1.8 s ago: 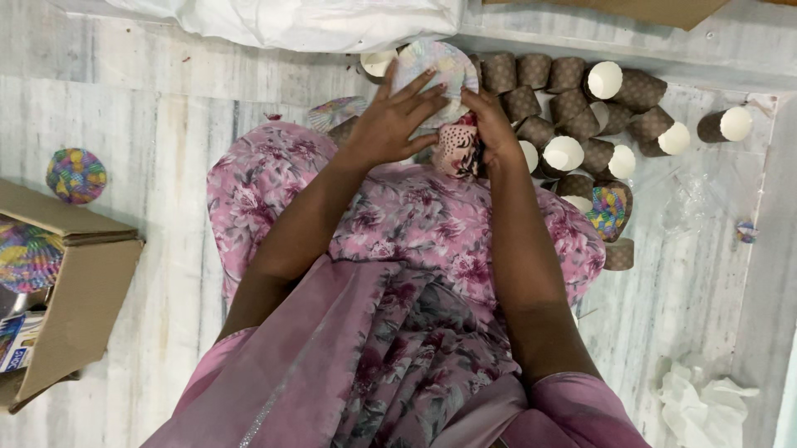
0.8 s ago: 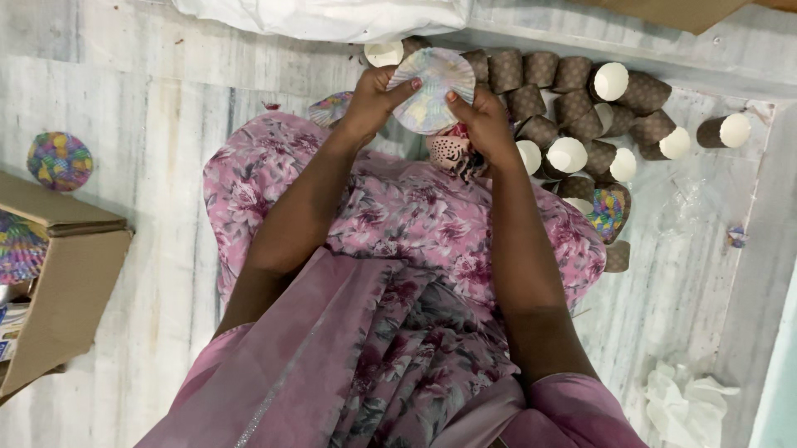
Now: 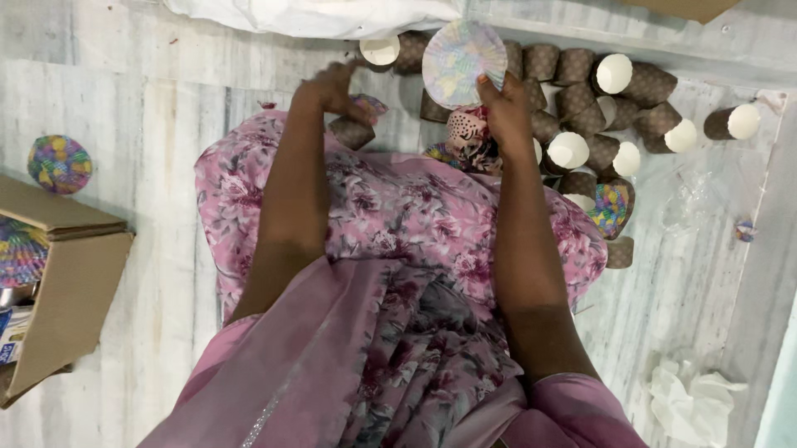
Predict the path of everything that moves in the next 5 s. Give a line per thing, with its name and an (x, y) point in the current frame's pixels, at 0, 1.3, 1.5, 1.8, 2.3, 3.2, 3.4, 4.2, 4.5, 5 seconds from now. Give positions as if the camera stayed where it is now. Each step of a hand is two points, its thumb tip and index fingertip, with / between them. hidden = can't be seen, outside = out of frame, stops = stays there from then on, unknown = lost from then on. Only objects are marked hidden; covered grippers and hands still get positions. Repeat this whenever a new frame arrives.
stack of pastel cupcake liners: (464, 63) (431, 72) (441, 72) (440, 72) (548, 42) (544, 46) (551, 43) (475, 72) (478, 70) (468, 73)
colorful cupcake liner: (364, 106) (424, 66) hidden hidden hidden hidden hidden hidden hidden hidden
colorful cupcake liner: (438, 153) (438, 153) (438, 153) (438, 153) (438, 153) (459, 159) (446, 122) (470, 76) (476, 79) hidden
pink and black patterned cloth: (472, 137) (452, 134) (452, 139) (452, 140) (519, 116) (516, 117) (520, 115) (478, 143) stops
left hand: (365, 119)/(356, 65) (428, 75)/(418, 23) (437, 84)/(421, 17) (434, 91)/(429, 38) (443, 132)/(422, 124) (446, 159)/(442, 149) (434, 114)/(431, 104) (452, 79)/(454, 79) (436, 113)/(478, 83) (445, 88)/(477, 68)
right hand: (481, 75)/(476, 68) (466, 73)/(454, 74) (448, 79)/(449, 83) (458, 73)/(450, 81) (561, 45)/(566, 37) (561, 56)/(557, 61) (566, 49)/(559, 54) (490, 89)/(484, 82) (493, 88)/(486, 81) (490, 93)/(480, 89)

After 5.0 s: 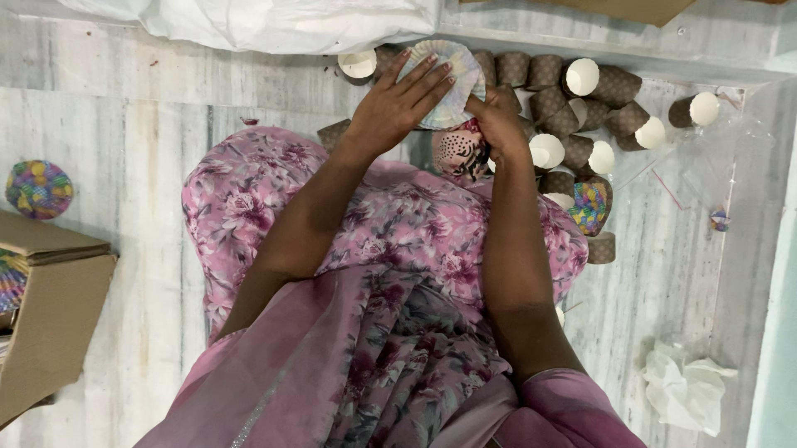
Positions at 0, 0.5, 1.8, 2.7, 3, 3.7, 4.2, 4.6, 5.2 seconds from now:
stack of pastel cupcake liners: (442, 83) (441, 83) (499, 70) (434, 80) (442, 82) (423, 95) (424, 94) (426, 89) (590, 57)
colorful cupcake liner: (39, 188) (39, 188) (79, 172) (480, 111) (451, 84) hidden hidden hidden hidden
pink and black patterned cloth: (461, 152) (447, 152) (475, 136) (461, 166) (446, 149) (443, 158) (449, 152) (445, 151) (545, 124)
left hand: (422, 99)/(450, 79) (422, 119)/(442, 97) (106, 189)/(62, 164) (464, 155)/(465, 77) (431, 102)/(433, 61) (413, 90)/(407, 56) (413, 73)/(415, 63) (418, 71)/(422, 66) (460, 159)/(471, 140)
right hand: (465, 101)/(456, 98) (450, 86)/(443, 88) (506, 80)/(504, 77) (450, 102)/(455, 79) (452, 97)/(444, 95) (463, 92)/(442, 91) (436, 99)/(438, 95) (435, 96)/(434, 99) (601, 65)/(594, 83)

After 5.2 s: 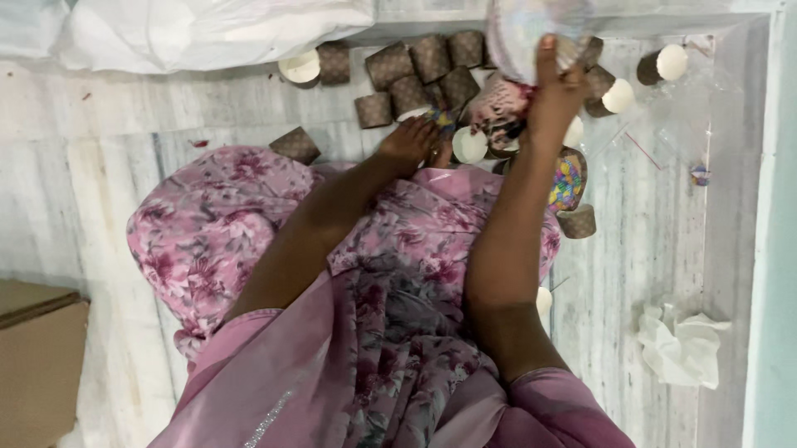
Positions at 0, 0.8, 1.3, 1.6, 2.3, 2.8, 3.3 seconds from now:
stack of pastel cupcake liners: (539, 34) (401, 76) (384, 92) (381, 88) (378, 98) (382, 95) (392, 104)
colorful cupcake liner: (440, 122) (374, 86) (375, 96) (370, 95) hidden hidden hidden
pink and black patterned cloth: (501, 109) (427, 141) (421, 149) (413, 146) (413, 152) (430, 144) (430, 144)
left hand: (427, 151)/(436, 130) (358, 93)/(356, 68) (360, 94)/(359, 60) (355, 85)/(346, 51) (366, 86)/(371, 77) (368, 83)/(375, 84) (378, 89)/(386, 91)
right hand: (551, 41)/(547, 60) (422, 81)/(422, 87) (406, 100)/(401, 91) (415, 76)/(398, 81) (384, 106)/(387, 94) (521, 93)/(532, 85) (559, 190)/(575, 162)

